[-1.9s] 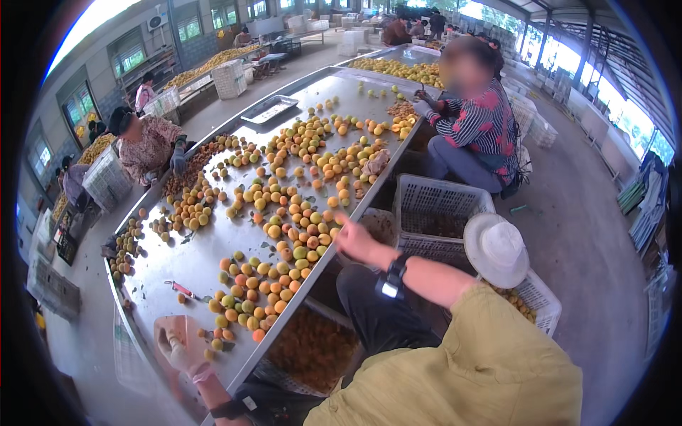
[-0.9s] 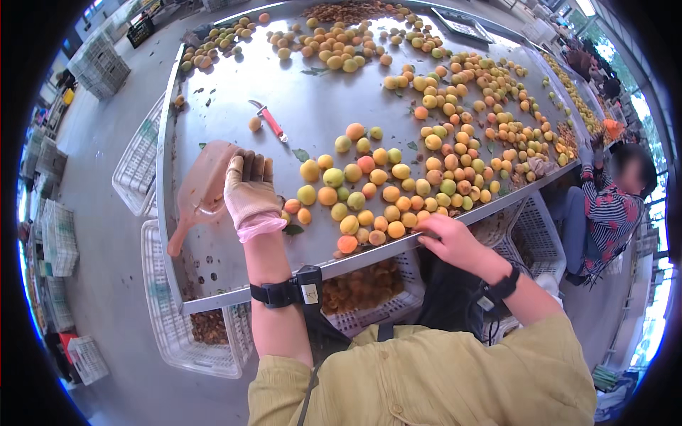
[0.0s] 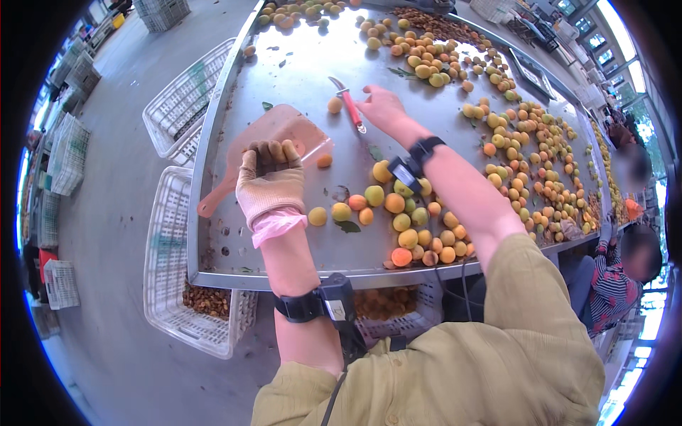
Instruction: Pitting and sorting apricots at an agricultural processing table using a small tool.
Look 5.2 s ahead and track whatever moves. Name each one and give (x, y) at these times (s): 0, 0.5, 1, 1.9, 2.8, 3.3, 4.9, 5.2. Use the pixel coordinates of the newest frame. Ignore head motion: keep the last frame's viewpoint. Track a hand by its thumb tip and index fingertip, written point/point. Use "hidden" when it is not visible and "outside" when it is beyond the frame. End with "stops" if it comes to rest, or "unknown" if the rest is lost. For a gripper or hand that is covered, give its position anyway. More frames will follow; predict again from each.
red-handled curved knife: (348, 103) (434, 127) (586, 295) (552, 343) (521, 386) (509, 382) (494, 374) (490, 377)
yellow apricot: hidden hidden hidden (509, 317) (484, 376) (486, 385) (487, 378) (485, 377)
left hand: (246, 153)/(249, 146) (254, 146)/(258, 137) (377, 156)/(358, 152) (526, 331)/(511, 276) (490, 391)/(494, 350) (490, 403)/(495, 357) (497, 401)/(490, 343) (494, 397)/(488, 345)
right hand: (356, 102)/(366, 93) (427, 130)/(426, 124) (577, 295)/(568, 294) (526, 356)/(547, 318) (518, 388)/(508, 377) (503, 389)/(494, 376) (480, 383)/(480, 369) (478, 383)/(475, 371)

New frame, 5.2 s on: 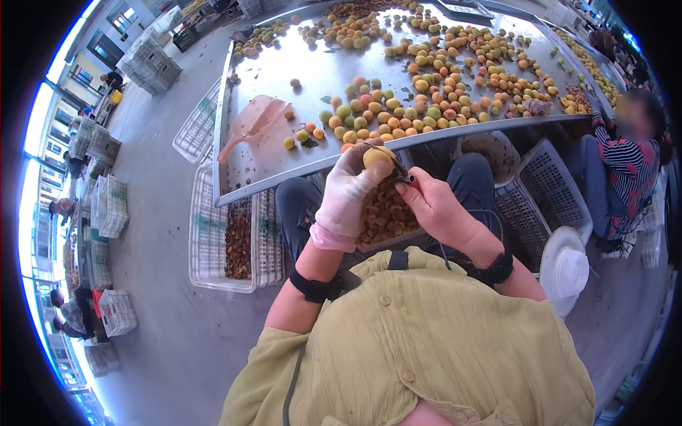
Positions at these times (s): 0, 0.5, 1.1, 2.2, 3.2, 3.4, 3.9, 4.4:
red-handled curved knife: (408, 179) (410, 182) (410, 193) (447, 96) (397, 114) (398, 119) (402, 142) (441, 92)
yellow apricot: (378, 161) (373, 155) (377, 153) hidden (373, 131) (370, 136) (375, 161) (388, 172)
left hand: (377, 161)/(379, 144) (382, 160)/(371, 139) (364, 149)/(384, 147) (407, 94)/(409, 107) (317, 106)/(363, 103) (323, 113)/(363, 106) (333, 136)/(378, 132) (357, 129)/(394, 142)
right hand: (397, 187)/(403, 187) (402, 191)/(408, 192) (402, 197)/(406, 196) (428, 103)/(420, 104) (407, 101)/(388, 135) (397, 117)/(389, 137) (387, 148)/(384, 142) (429, 78)/(419, 111)

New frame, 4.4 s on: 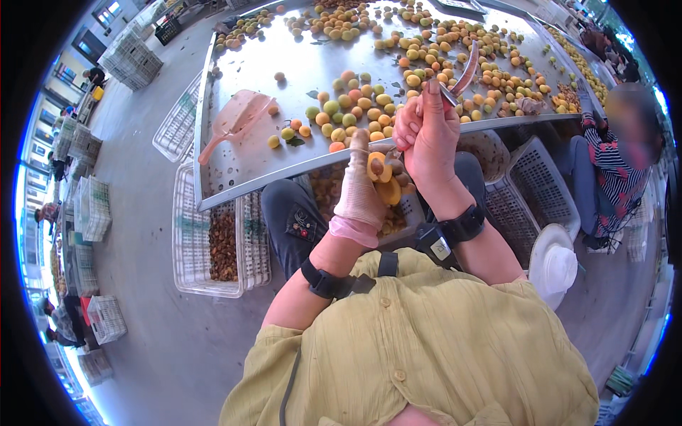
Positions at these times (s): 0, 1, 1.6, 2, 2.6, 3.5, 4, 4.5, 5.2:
red-handled curved knife: (448, 96) (423, 93) (419, 101) (454, 97) (440, 107) (390, 136) (377, 132) (447, 132) (419, 92)
yellow apricot: (384, 178) (396, 198) (403, 206) (403, 198) (402, 201) (379, 169) (368, 162) (364, 173) hidden
left hand: (351, 132)/(390, 145) (391, 154)/(398, 175) (394, 163)/(397, 190) (380, 148)/(405, 175) (387, 155)/(398, 176) (356, 131)/(382, 132) (348, 126)/(368, 128) (350, 144)/(366, 148) (239, 138)/(245, 147)
right hand: (436, 81)/(422, 116) (418, 83)/(414, 119) (412, 91)/(402, 121) (443, 83)/(432, 115) (430, 94)/(421, 130) (375, 145)/(381, 125) (370, 141)/(373, 141) (436, 138)/(437, 145) (406, 100)/(409, 107)

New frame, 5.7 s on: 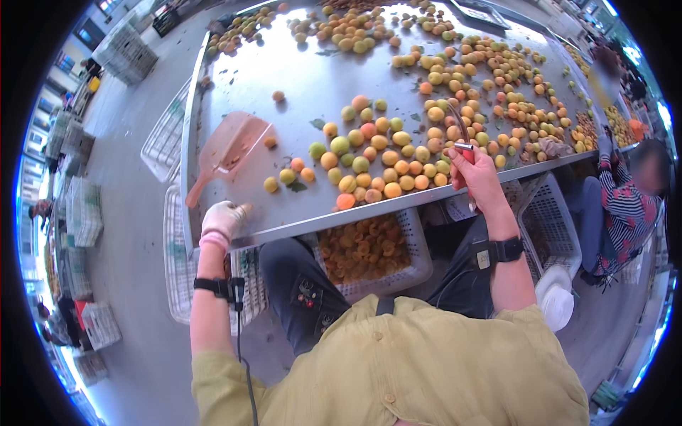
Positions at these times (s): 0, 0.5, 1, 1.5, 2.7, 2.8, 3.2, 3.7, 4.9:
red-handled curved knife: (464, 149) (531, 193) (616, 230) (500, 216) (431, 123) (413, 128) (399, 118) (411, 121) (390, 131)
green apricot: (288, 176) (288, 176) (288, 176) (288, 176) (392, 103) (400, 112) (381, 109) (380, 125) (374, 130)
left hand: (250, 210)/(237, 210) (327, 211)/(316, 166) (388, 160)/(374, 125) (303, 154)/(282, 150) (377, 120)/(379, 109) (381, 121)/(391, 118) (386, 135)/(371, 113) (388, 150)/(374, 118) (359, 120)/(378, 123)
right hand: (450, 149)/(449, 154) (519, 189)/(514, 191) (604, 225)/(605, 221) (485, 217)/(489, 220) (414, 131)/(414, 117) (398, 137)/(399, 115) (386, 122)/(383, 132) (389, 123)/(391, 121) (377, 139)/(378, 128)

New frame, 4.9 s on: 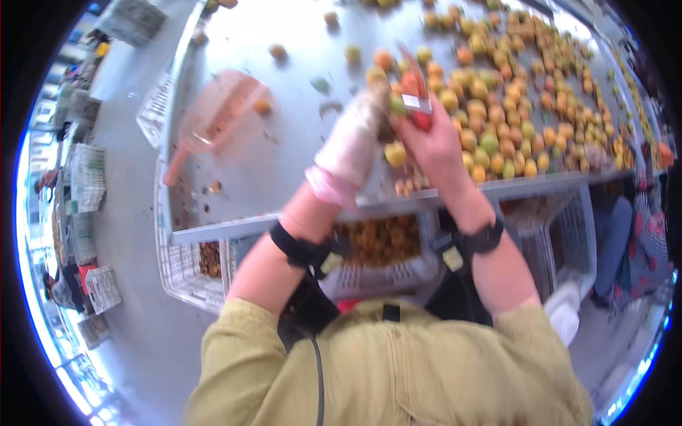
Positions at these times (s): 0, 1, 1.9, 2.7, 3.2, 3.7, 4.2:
red-handled curved knife: (418, 105) (403, 129) (408, 131) (414, 122) (433, 124) (419, 127) (417, 129)
green apricot: (394, 104) (386, 95) (381, 91) (381, 87) (352, 69) (368, 79) (381, 84)
left hand: (375, 85)/(401, 92) (343, 77)/(397, 83) (381, 94)/(384, 79) (378, 89)/(382, 76) (335, 69)/(341, 49) (355, 76)/(360, 62) (370, 85)/(376, 73)
right hand: (397, 115)/(401, 98) (393, 127)/(384, 141) (387, 134)/(377, 132) (395, 124)/(389, 139) (425, 125)/(411, 133) (401, 132)/(399, 142) (399, 129)/(400, 146)

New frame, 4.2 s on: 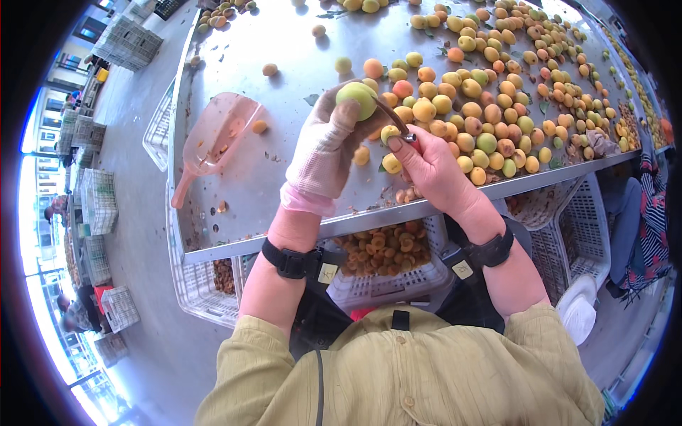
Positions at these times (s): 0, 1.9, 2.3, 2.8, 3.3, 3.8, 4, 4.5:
red-handled curved knife: (408, 136) (390, 135) (432, 118) (336, 150) (354, 178) hidden hidden hidden
green apricot: (356, 101) (357, 107) (328, 91) (317, 94) (369, 119) (341, 133) (344, 135) (351, 124)
left hand: (352, 100)/(362, 85) (348, 101)/(365, 97) (322, 86)/(334, 76) (289, 96)/(311, 78) (353, 106)/(361, 96) (308, 104)/(331, 114) (313, 102)/(337, 116) (343, 99)/(347, 121)
right hand: (389, 139)/(393, 156) (371, 140)/(371, 137) (423, 117)/(404, 134) (337, 150)/(339, 127) (368, 107)/(382, 99) (330, 127)/(348, 114) (334, 129)/(347, 119) (355, 119)/(353, 128)

